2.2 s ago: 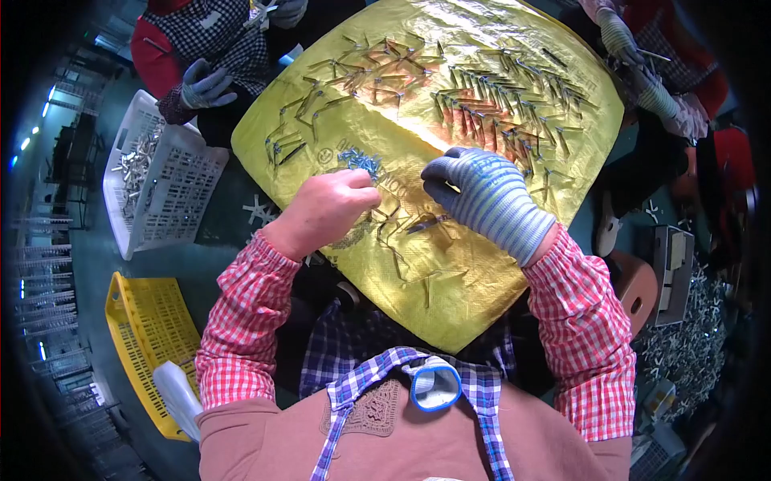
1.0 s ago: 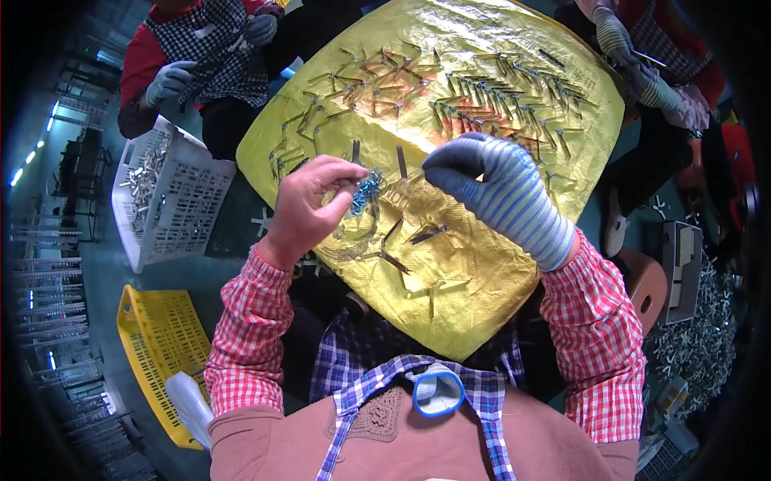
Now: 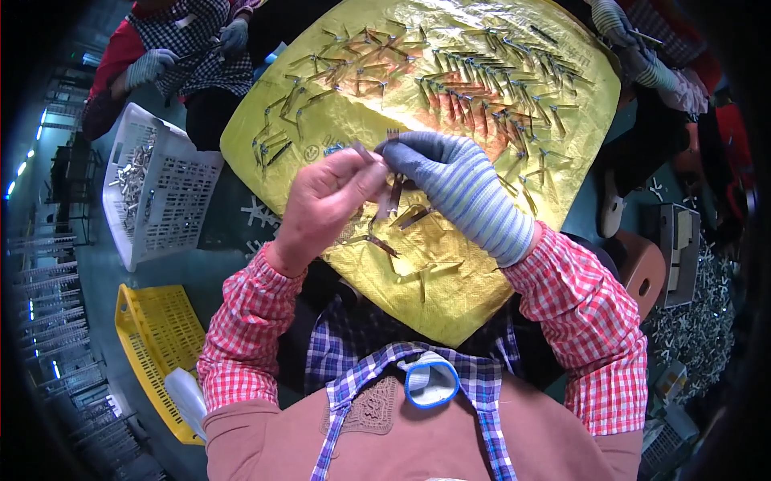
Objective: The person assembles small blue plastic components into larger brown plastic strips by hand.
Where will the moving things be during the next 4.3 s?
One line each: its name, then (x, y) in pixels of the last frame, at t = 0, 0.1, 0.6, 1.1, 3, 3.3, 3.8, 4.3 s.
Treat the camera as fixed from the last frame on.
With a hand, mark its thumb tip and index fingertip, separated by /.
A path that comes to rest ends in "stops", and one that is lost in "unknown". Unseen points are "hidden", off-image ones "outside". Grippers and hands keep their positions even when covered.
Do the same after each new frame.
brown plastic strip: (378, 171) (359, 155) (385, 164) (402, 157) (393, 185) (384, 187) (236, 134) (248, 140)
brown plastic strip: (396, 174) (403, 172) (409, 163) (420, 159) (402, 184) (398, 194) (417, 185) (437, 179)
brown plastic strip: (399, 177) (406, 175) (412, 166) (422, 162) (409, 186) (403, 196) (422, 186) (441, 181)
left hand: (378, 172)/(391, 169) (357, 153)/(370, 147) (379, 161)/(378, 151) (318, 132)/(318, 111) (379, 198)/(386, 184) (376, 187)/(379, 163) (242, 132)/(243, 127) (247, 136)/(242, 133)
right hand: (389, 152)/(380, 150) (394, 146)/(388, 135) (402, 161)/(390, 149) (406, 154)/(397, 144) (399, 178)/(399, 166) (394, 184)/(392, 165) (412, 176)/(396, 161) (424, 178)/(416, 170)

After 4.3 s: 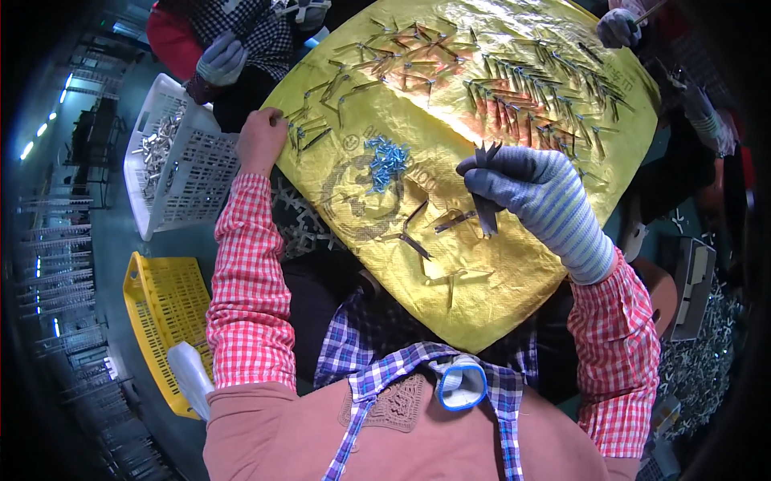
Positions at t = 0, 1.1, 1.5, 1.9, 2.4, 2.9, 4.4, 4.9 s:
brown plastic strip: (484, 186) (473, 194) (458, 187) (453, 183) (450, 190) (401, 181) hidden hidden
brown plastic strip: (488, 189) (478, 197) (469, 190) (461, 186) (456, 190) (469, 191) (457, 186) (446, 193)
left hand: (283, 116)/(279, 112) (368, 141)/(366, 137) (406, 162)/(411, 154) (435, 190)/(441, 178) (442, 190)/(447, 165) (398, 172)/(407, 159) (374, 187)/(370, 179) (375, 189)/(376, 180)
right hand: (473, 183)/(463, 174) (475, 184)/(466, 185) (467, 173)/(465, 170) (463, 175)/(460, 169) (461, 188)/(461, 178) (474, 181)/(471, 162) (458, 183)/(458, 163) (450, 187)/(450, 178)

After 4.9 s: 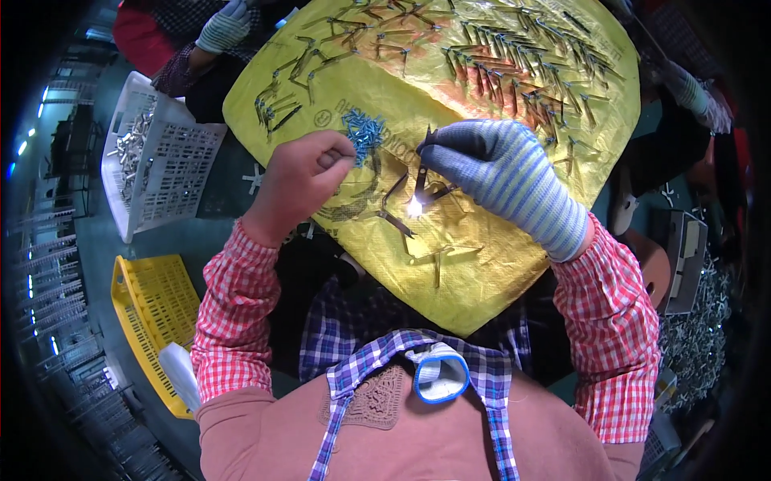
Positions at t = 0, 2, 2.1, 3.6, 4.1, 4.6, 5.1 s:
brown plastic strip: (424, 166) (247, 101) (250, 101) hidden hidden hidden hidden
brown plastic strip: (426, 194) (426, 194) (426, 194) (430, 147) (411, 140) (396, 133) (391, 133)
brown plastic strip: (433, 197) (433, 197) (433, 197) (432, 167) (417, 157) (408, 153) (400, 148)
left hand: (348, 167)/(348, 157) (245, 99)/(243, 96) (247, 98)/(245, 96) (340, 124)/(331, 120) (393, 143)/(392, 142) (388, 143)/(380, 140) (388, 141)/(379, 139)
right hand: (428, 159)/(428, 151) (455, 207)/(470, 166) (456, 208)/(469, 169) (448, 158)/(440, 156) (425, 151)/(427, 141) (420, 153)/(423, 139) (416, 157)/(420, 138)

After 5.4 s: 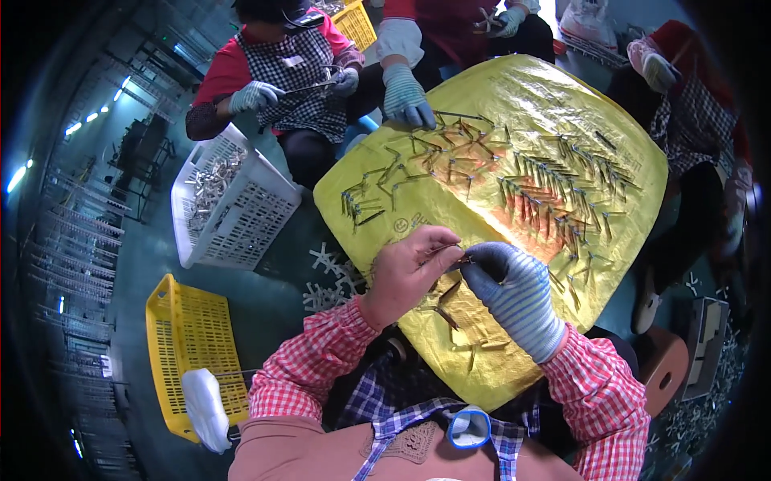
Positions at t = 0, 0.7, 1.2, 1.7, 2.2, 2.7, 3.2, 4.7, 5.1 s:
brown plastic strip: (461, 259) (450, 274) (450, 278) (448, 265) (465, 263) (332, 186) hidden hidden hidden
brown plastic strip: (464, 265) (454, 280) (453, 289) (452, 293) (466, 299) (486, 282) (482, 277) (467, 273) (493, 241)
left hand: (455, 252)/(453, 241) (444, 267)/(448, 254) (443, 268)/(450, 257) (452, 261)/(461, 253) (459, 265)/(470, 253) (333, 185)/(332, 180) (396, 212)/(397, 203) (459, 269)/(463, 266) (465, 297)/(469, 289)
right hand: (468, 270)/(468, 259) (460, 284)/(461, 268) (457, 289)/(460, 276) (458, 287)/(456, 279) (468, 289)/(466, 278) (492, 269)/(488, 257) (488, 268)/(488, 260) (480, 269)/(482, 263) (507, 237)/(506, 237)

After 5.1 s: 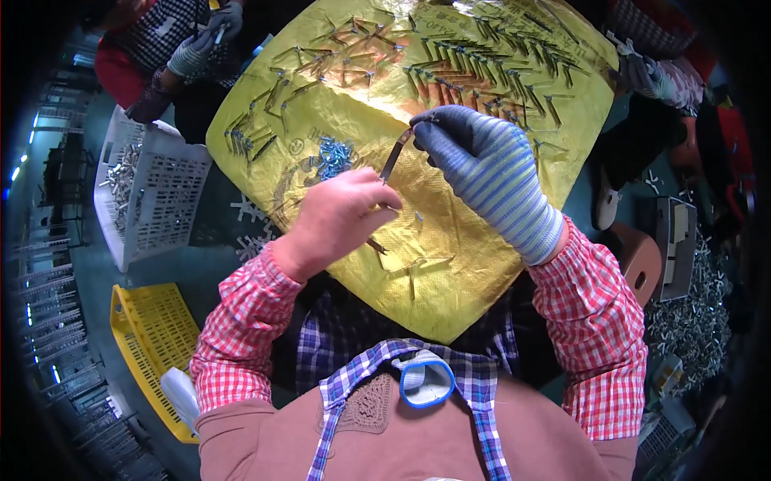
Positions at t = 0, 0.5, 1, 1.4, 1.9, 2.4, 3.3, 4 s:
brown plastic strip: (404, 139) (404, 142) (385, 170) (380, 168) (383, 168) (381, 169) (377, 180) (219, 122)
left hand: (389, 214)/(392, 203) (408, 224)/(410, 217) (373, 185)/(374, 173) (375, 183)/(375, 169) (375, 178)/(377, 168) (370, 179)/(373, 166) (372, 182)/(379, 162) (216, 121)/(217, 115)
right hand: (421, 131)/(422, 131) (419, 136)/(423, 132) (402, 170)/(403, 155) (396, 171)/(395, 157) (399, 174)/(399, 162) (400, 172)/(401, 158) (388, 192)/(389, 166) (399, 190)/(412, 176)

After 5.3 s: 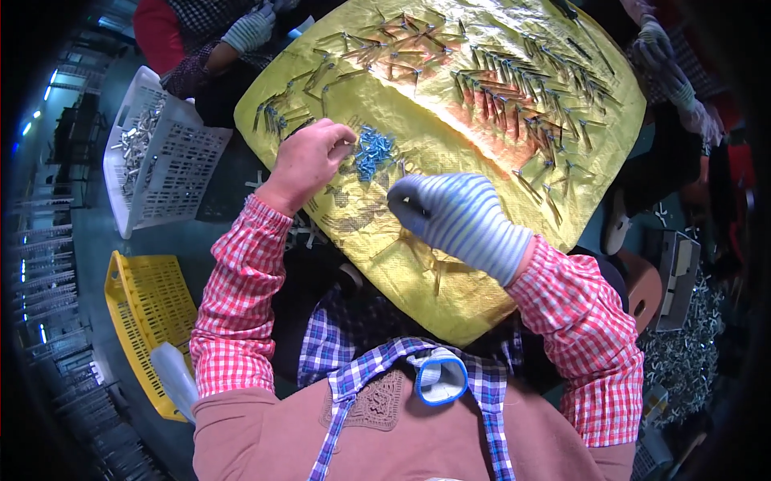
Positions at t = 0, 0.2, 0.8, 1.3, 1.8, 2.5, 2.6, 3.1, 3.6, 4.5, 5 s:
brown plastic strip: (395, 198) (417, 164) (431, 182) (440, 212) (444, 202) (415, 170) (385, 142) (245, 90) (260, 107) hidden hidden
brown plastic strip: hidden hidden hidden hidden hidden hidden hidden (408, 165) (404, 172) (436, 163) (433, 150)
left hand: (347, 148)/(350, 138) (347, 151)/(344, 144) (400, 177)/(410, 167) (422, 216)/(438, 203) (429, 206)/(445, 173) (409, 174)/(423, 155) (378, 142)/(389, 126) (243, 83)/(247, 78) (256, 105)/(254, 102) (341, 112)/(347, 104) (358, 125)/(355, 118)
right hand: (399, 209)/(401, 199) (415, 194)/(418, 182) (447, 213)/(431, 197) (454, 230)/(445, 224) (468, 226)/(438, 216) (464, 188)/(453, 162) (476, 171)/(469, 145) (459, 161)/(448, 136) (410, 180)/(422, 175) (436, 159)/(431, 143) (443, 142)/(438, 136)

